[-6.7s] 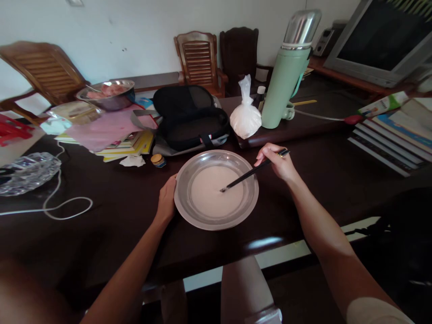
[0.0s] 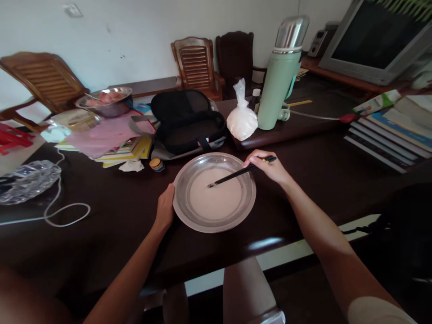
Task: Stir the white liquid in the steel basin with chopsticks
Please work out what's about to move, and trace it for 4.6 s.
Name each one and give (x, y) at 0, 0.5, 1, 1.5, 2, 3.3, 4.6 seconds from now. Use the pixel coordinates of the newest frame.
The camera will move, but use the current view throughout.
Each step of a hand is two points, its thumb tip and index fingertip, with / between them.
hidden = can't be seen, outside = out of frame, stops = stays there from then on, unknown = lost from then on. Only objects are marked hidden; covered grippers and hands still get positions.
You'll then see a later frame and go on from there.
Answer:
pair of black chopsticks: (242, 171) (252, 173) (241, 175) (250, 170) (245, 177) (251, 174) (250, 172)
left hand: (175, 181)/(181, 194) (175, 182)/(183, 190) (174, 182)/(184, 184) stops

